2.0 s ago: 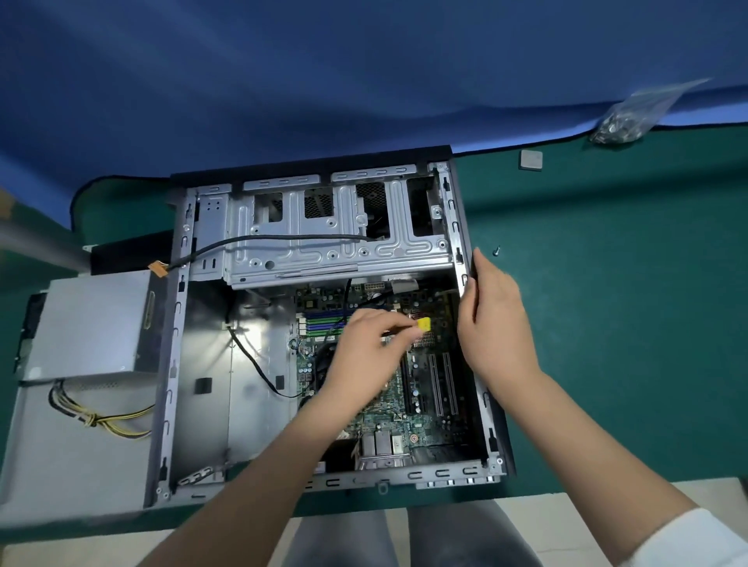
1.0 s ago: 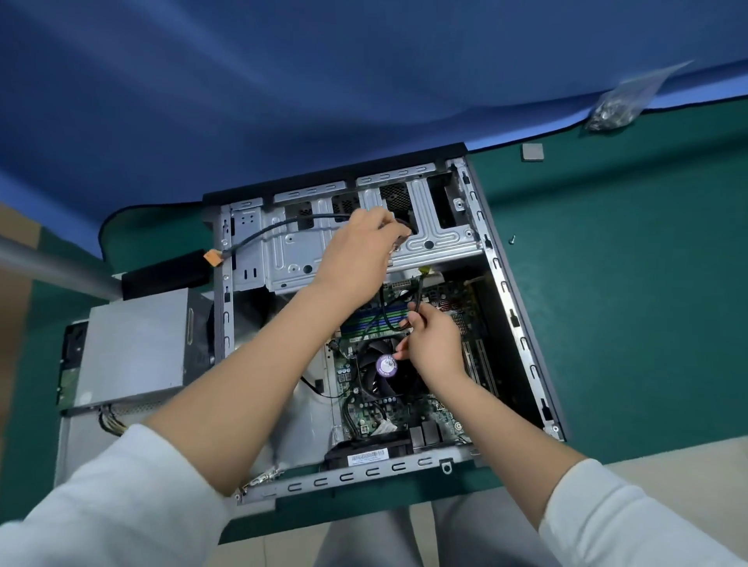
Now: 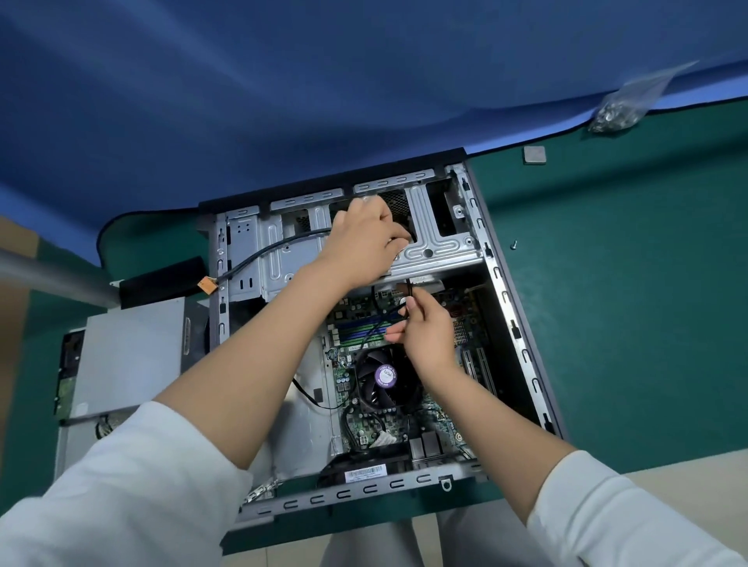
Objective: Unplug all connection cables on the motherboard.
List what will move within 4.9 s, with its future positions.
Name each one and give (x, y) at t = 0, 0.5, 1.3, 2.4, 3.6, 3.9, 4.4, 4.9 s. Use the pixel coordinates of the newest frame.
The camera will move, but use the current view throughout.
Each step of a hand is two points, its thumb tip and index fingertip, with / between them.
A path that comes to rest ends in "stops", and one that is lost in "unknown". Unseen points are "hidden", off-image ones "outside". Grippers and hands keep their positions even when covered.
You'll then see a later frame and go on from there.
black cable with yellow connector: (409, 289) (413, 286) (368, 225) (407, 215) (385, 207) (350, 187) stops
black SATA data cable: (374, 329) (374, 329) (374, 329) (374, 329) (374, 329) (374, 329) (374, 329) (392, 320)
left hand: (406, 233)/(411, 230) (405, 222)/(404, 226) (349, 206)/(339, 204) (391, 199)/(395, 189) (373, 192)/(376, 192) (414, 271)/(425, 260) (458, 302)/(457, 278) (459, 287)/(459, 277)
right hand: (413, 300)/(408, 286) (402, 302)/(406, 298) (485, 267)/(471, 248) (480, 265)/(471, 259) (484, 263)/(474, 248) (495, 253)/(491, 230) stops

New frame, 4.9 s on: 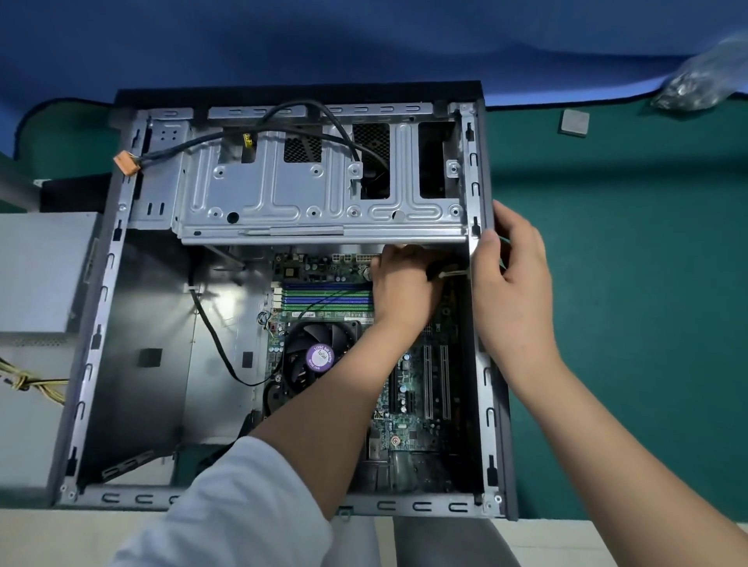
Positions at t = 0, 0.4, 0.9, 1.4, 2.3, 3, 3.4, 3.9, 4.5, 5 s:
left hand: (438, 268)/(442, 256) (438, 265)/(435, 256) (435, 273)/(430, 261) (439, 272)/(440, 252) (433, 277)/(445, 262) (432, 275)/(437, 263) (426, 286)/(430, 271) (427, 281)/(434, 267) (421, 274)/(437, 257) (428, 268)/(448, 254)

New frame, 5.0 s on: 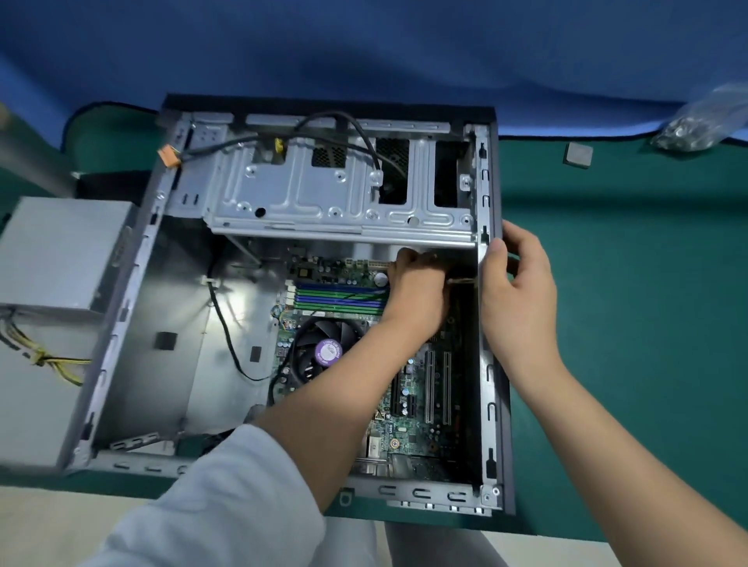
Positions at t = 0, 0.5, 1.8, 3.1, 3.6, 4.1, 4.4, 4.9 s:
black SATA data cable: (360, 296) (292, 290) (85, 230) (115, 233) (119, 233) (123, 233) stops
left hand: (436, 277)/(456, 266) (294, 207)/(334, 208) (112, 195)/(139, 216) (128, 255)/(151, 287) (126, 253)/(152, 285) (133, 254)/(153, 281) stops
right hand: (498, 239)/(495, 219) (373, 291)/(367, 248) (76, 223)/(81, 249) (300, 308)/(294, 281) (295, 325)/(285, 308) (268, 307)/(277, 302) (304, 270)/(296, 261) (305, 274)/(295, 264)

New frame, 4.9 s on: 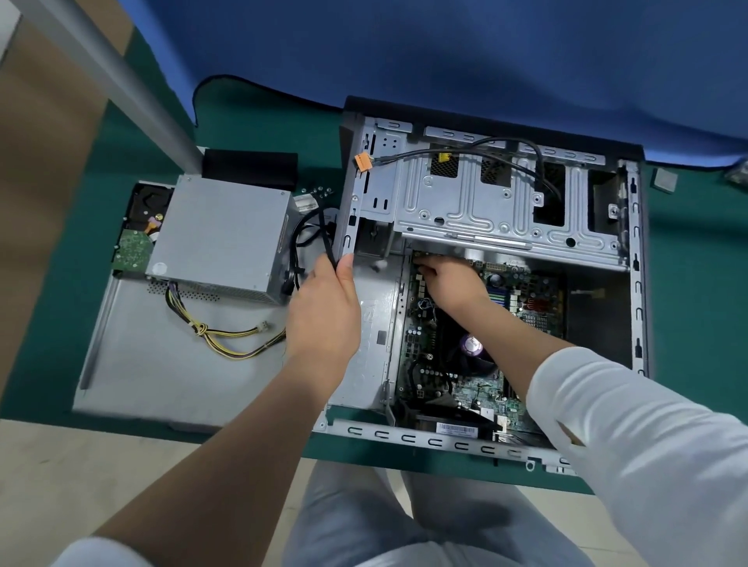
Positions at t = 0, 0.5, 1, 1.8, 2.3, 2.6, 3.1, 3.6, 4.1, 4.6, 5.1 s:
black SATA data cable: (324, 231) (324, 232) (326, 233) (325, 234) (323, 233) (325, 232) (324, 233) (324, 229) (324, 232) (327, 242) (328, 250)
left hand: (344, 254)/(332, 270) (343, 252)/(330, 274) (345, 253)/(335, 277) (343, 253)/(334, 275) (341, 253)/(332, 276) (342, 254)/(332, 275) (342, 255)/(334, 274) (343, 255)/(335, 273) (340, 252)/(331, 270) (357, 258)/(323, 262) (394, 341)/(391, 345)
right hand: (431, 269)/(414, 257) (427, 316)/(414, 300) (418, 315)/(412, 303) (421, 317)/(418, 311) (421, 314)/(417, 304) (421, 324)/(420, 304) (417, 320)/(420, 322) (416, 317)/(422, 320) (421, 332)/(420, 319) (430, 328)/(419, 308) (412, 309)/(430, 317)

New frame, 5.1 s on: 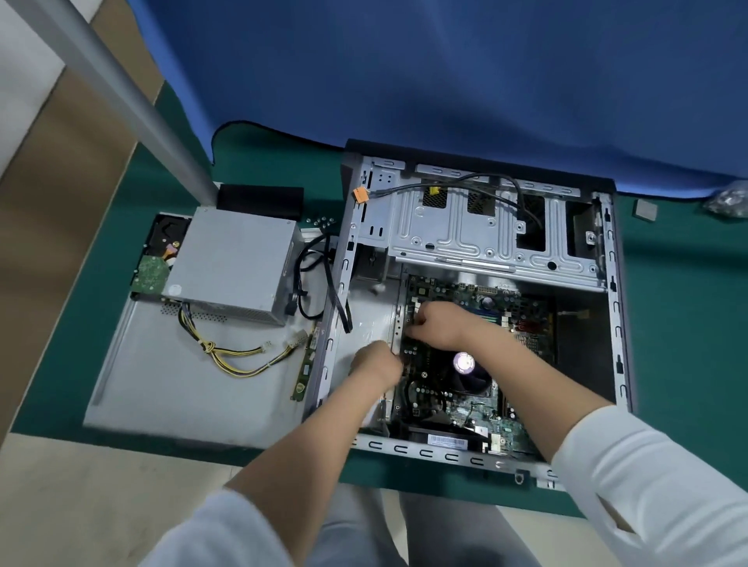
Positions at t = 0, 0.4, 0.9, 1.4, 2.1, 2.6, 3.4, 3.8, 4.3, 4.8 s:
left hand: (390, 359)/(388, 364) (390, 353)/(390, 356) (394, 356)/(394, 358) (387, 346)/(378, 347) (388, 346)/(377, 298) (393, 341)/(384, 301) stops
right hand: (407, 329)/(424, 337) (417, 333)/(416, 325) (414, 338)/(417, 345) (415, 335)/(415, 332) (411, 331)/(411, 328) (402, 324)/(411, 332) (408, 325)/(414, 334) (409, 324)/(415, 334) (406, 328)/(412, 336) (408, 324)/(412, 329)

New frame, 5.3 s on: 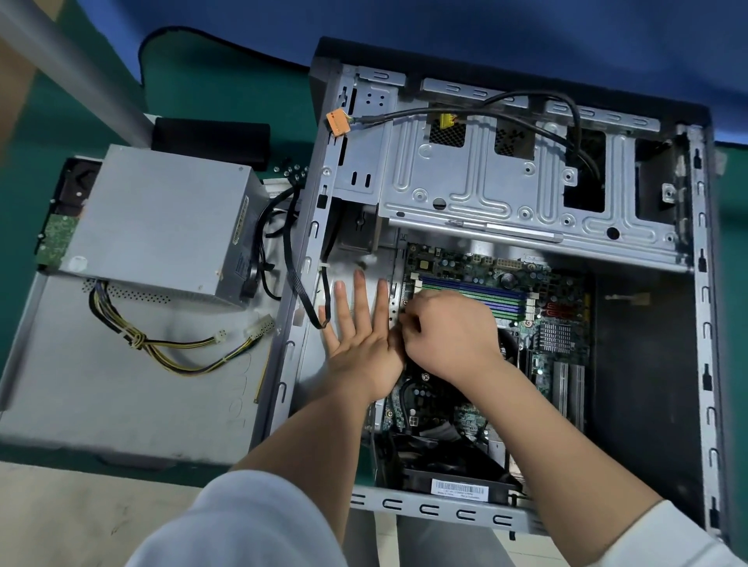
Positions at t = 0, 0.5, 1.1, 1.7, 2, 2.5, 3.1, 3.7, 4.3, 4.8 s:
thin CPU fan cable: (403, 320) (403, 321) (401, 313) (402, 311) (401, 316) (401, 313) (409, 302) (473, 326) (456, 333) hidden
left hand: (393, 331)/(380, 277) (394, 326)/(379, 277) (392, 331)/(378, 276) (388, 331)/(376, 275) (389, 325)/(379, 275) (391, 324)/(377, 274) (387, 326)/(379, 275) (378, 339)/(383, 278) (422, 351)/(403, 351) (497, 389)/(516, 318)
right hand: (402, 314)/(409, 318) (402, 317)/(414, 329) (406, 310)/(414, 325) (407, 307)/(413, 319) (404, 314)/(412, 329) (406, 309)/(417, 327) (409, 295)/(416, 310) (473, 289)/(485, 317) (506, 431)/(525, 439) (503, 430)/(526, 451)

